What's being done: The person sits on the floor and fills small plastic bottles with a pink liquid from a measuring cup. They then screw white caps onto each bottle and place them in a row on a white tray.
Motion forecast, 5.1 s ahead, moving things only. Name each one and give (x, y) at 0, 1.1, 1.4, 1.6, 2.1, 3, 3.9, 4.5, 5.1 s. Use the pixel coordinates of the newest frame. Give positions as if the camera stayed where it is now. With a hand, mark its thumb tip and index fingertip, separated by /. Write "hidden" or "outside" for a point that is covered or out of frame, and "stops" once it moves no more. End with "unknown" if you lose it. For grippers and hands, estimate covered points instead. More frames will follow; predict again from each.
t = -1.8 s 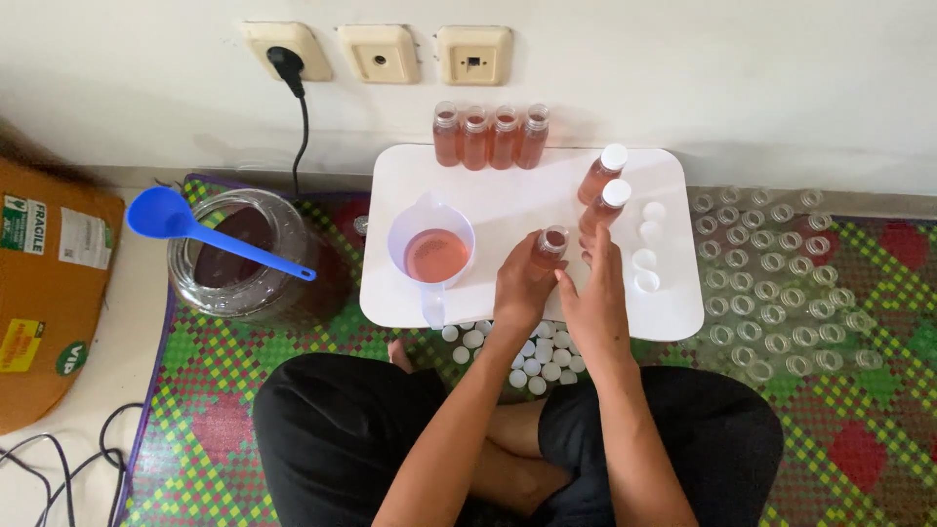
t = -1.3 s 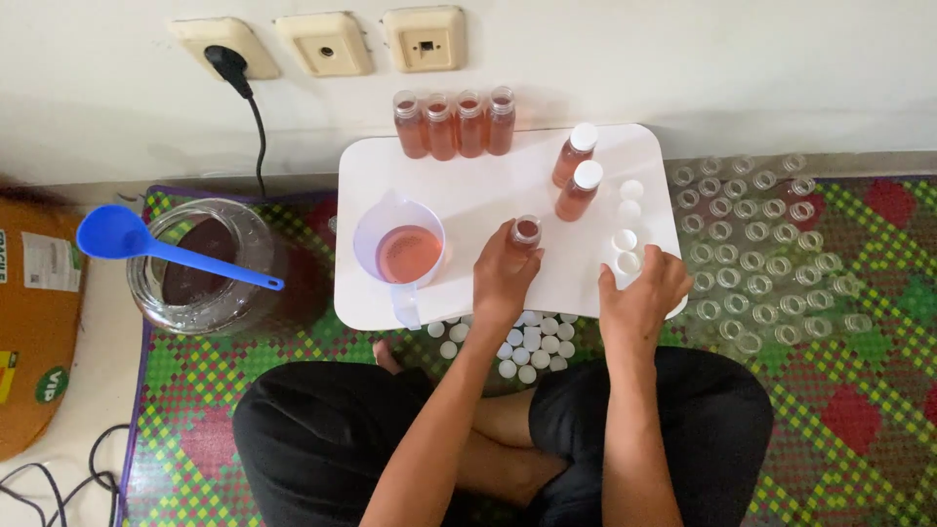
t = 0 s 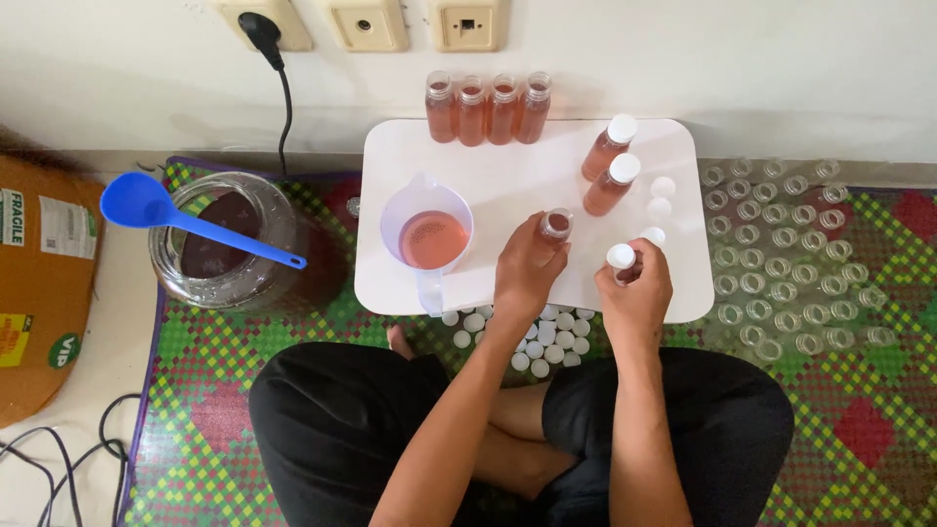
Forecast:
white screw cap: (621, 256) (609, 244) (600, 213) (580, 205) (559, 219) stops
left hand: (571, 249)/(546, 215) (571, 251)/(545, 214) (570, 251)/(545, 214) (570, 252)/(546, 214) (572, 249)/(552, 213) (572, 253)/(550, 213) (576, 252)/(556, 212) stops
right hand: (608, 268)/(629, 249) (601, 253)/(626, 243) (594, 228)/(607, 198) (582, 218)/(584, 182) (562, 234)/(553, 203) (546, 234)/(561, 209) stops

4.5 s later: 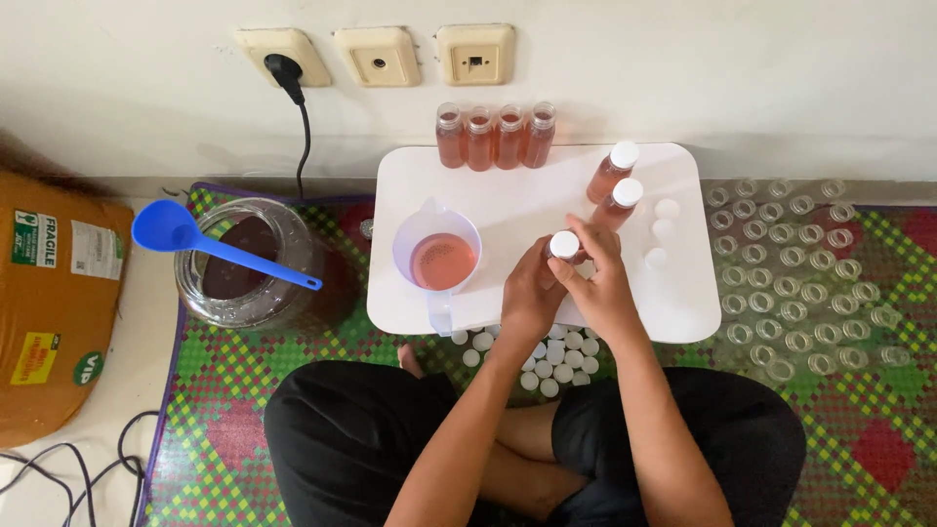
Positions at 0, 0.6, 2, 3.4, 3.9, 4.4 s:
small plastic bottle of pink liquid: (556, 259) (560, 258) (620, 244) stops
small plastic bottle of pink liquid: (537, 138) (537, 138) (537, 138) (543, 142) (530, 199) (546, 260)
white screw cap: (564, 244) (567, 243) (636, 228) stops
left hand: (585, 275)/(568, 235) (575, 270)/(562, 235) (554, 259)/(533, 222) (521, 266)/(511, 221) (523, 265)/(504, 223) (562, 277)/(540, 225)
right hand: (548, 260)/(567, 222) (545, 254)/(565, 227) (596, 245)/(636, 217) (527, 154)/(559, 124) (519, 216)/(547, 180) (544, 272)/(559, 238)

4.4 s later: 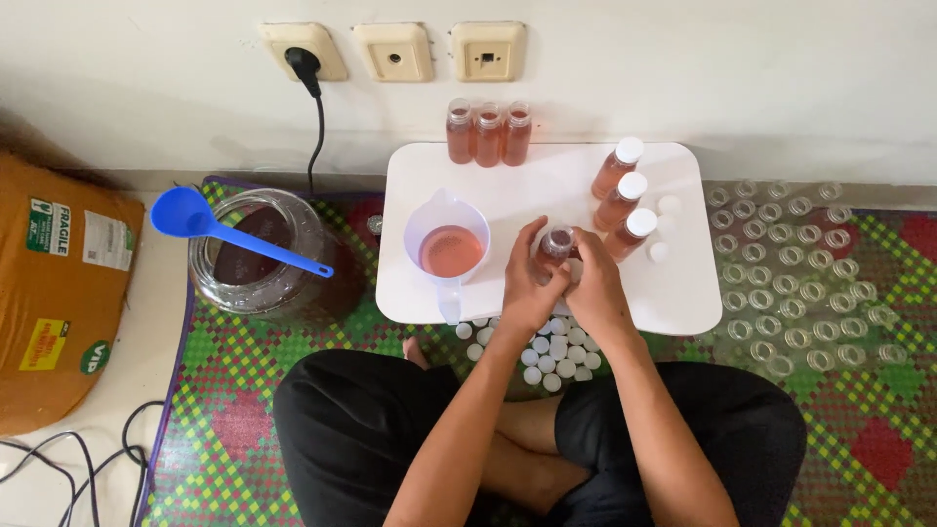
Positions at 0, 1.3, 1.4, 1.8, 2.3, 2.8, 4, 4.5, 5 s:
white screw cap: (657, 252) (657, 252) (663, 253) (658, 264) (597, 280) (597, 255) (569, 244) stops
left hand: (569, 268)/(547, 219) (581, 265)/(563, 236) (581, 266)/(562, 236) (583, 265)/(561, 236) (585, 265)/(565, 235) (586, 266)/(564, 236) (589, 268)/(569, 233) stops
right hand: (551, 265)/(566, 231) (655, 260)/(684, 241) (646, 259)/(679, 239) (645, 264)/(666, 252) (596, 291)/(588, 258) (588, 267)/(610, 252) (561, 255)/(567, 243) (551, 248)/(574, 236) (555, 255)/(574, 227)

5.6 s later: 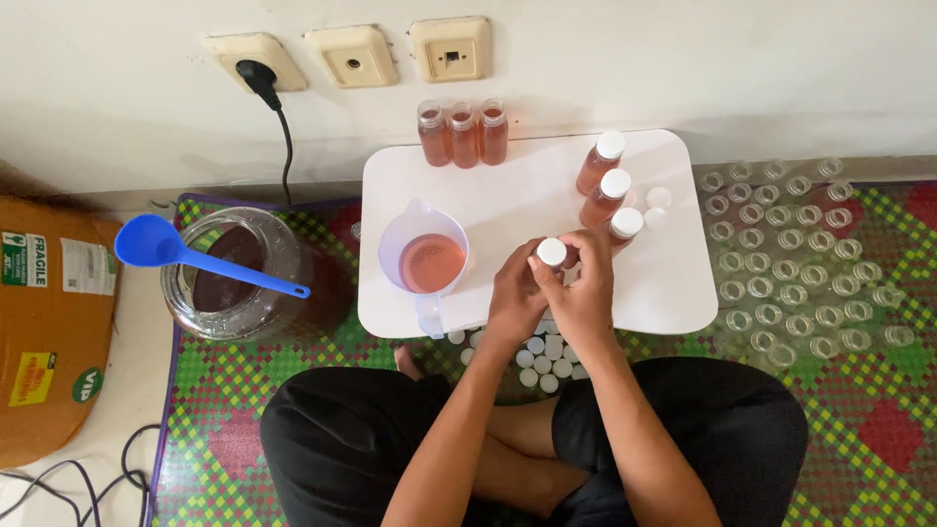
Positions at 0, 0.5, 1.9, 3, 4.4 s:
small plastic bottle of pink liquid: (545, 265) (545, 264) (618, 275) hidden (621, 268)
small plastic bottle of pink liquid: (492, 133) (492, 133) (492, 133) (492, 133) (510, 186)
white screw cap: (550, 252) (551, 250) (633, 265) hidden (634, 258)
left hand: (574, 277)/(555, 237) (572, 279)/(553, 235) (581, 303)/(573, 256) (507, 255)/(506, 224) (513, 255)/(472, 217)
right hand: (533, 259)/(559, 235) (536, 261)/(552, 235) (611, 278)/(639, 255) (531, 236)/(552, 207) (499, 200)/(525, 166)

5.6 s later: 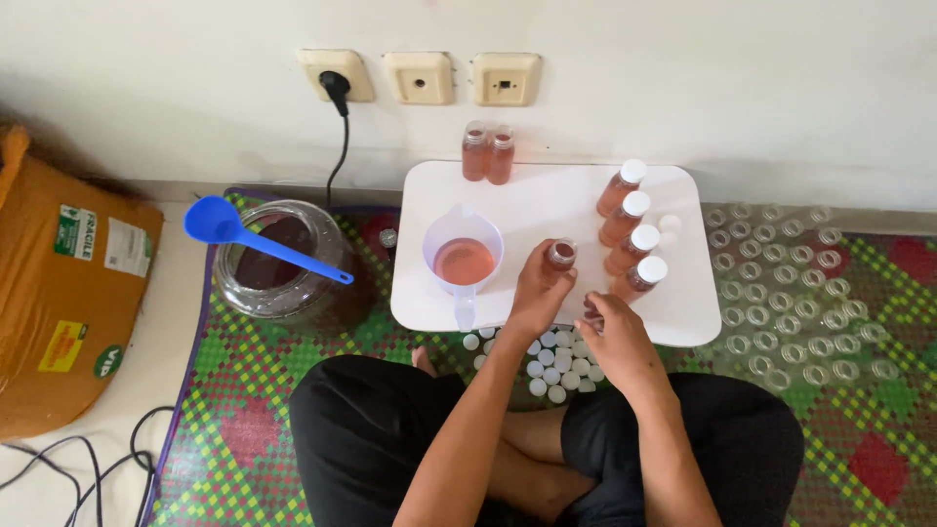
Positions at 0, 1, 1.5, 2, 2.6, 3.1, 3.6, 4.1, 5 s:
white screw cap: (668, 242) (668, 240) (727, 253) (578, 232) (569, 240) (565, 241) (565, 242) (568, 246) (574, 248)
right hand: (577, 320)/(588, 296) (649, 243)/(671, 237) (708, 262)/(730, 243) (575, 247)/(588, 213) (564, 255)/(570, 239) (563, 254)/(558, 236) (558, 255)/(562, 239) (550, 256)/(572, 249) (553, 253)/(577, 247)

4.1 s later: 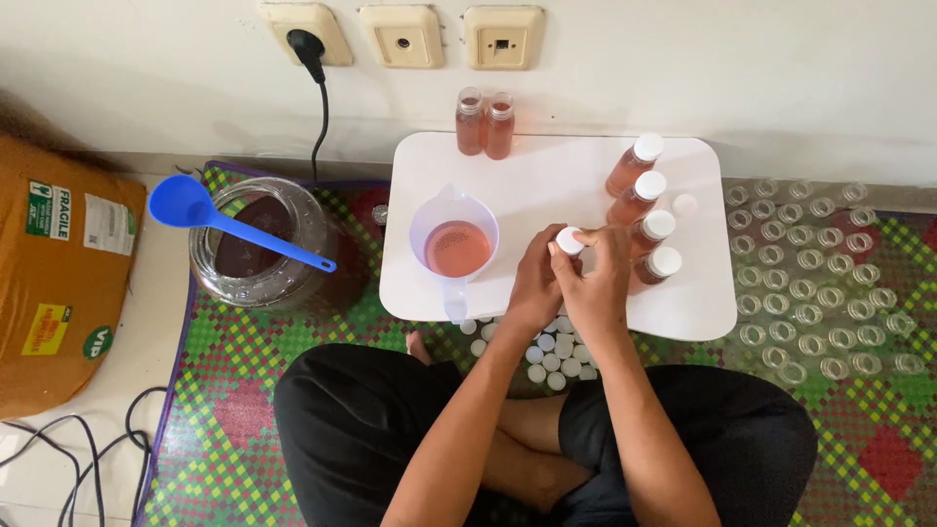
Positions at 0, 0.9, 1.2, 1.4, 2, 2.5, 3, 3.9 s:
small plastic bottle of pink liquid: (562, 255) (567, 258) (561, 257) (564, 257) (564, 235) (574, 177) stops
white screw cap: (571, 240) (577, 243) (569, 243) (574, 244) (572, 217) (585, 161) (589, 151) (591, 153)
left hand: (586, 260)/(572, 228) (595, 267)/(586, 231) (593, 265)/(583, 230) (593, 267)/(584, 232) (584, 259)/(553, 209) (566, 259)/(542, 212) (534, 247)/(524, 208) (514, 251)/(494, 211)
right hand: (551, 247)/(576, 240) (555, 245)/(582, 238) (551, 250)/(574, 231) (553, 248)/(579, 234) (553, 232)/(581, 209) (566, 182)/(602, 154) (560, 193)/(608, 161) (486, 139)/(514, 108)

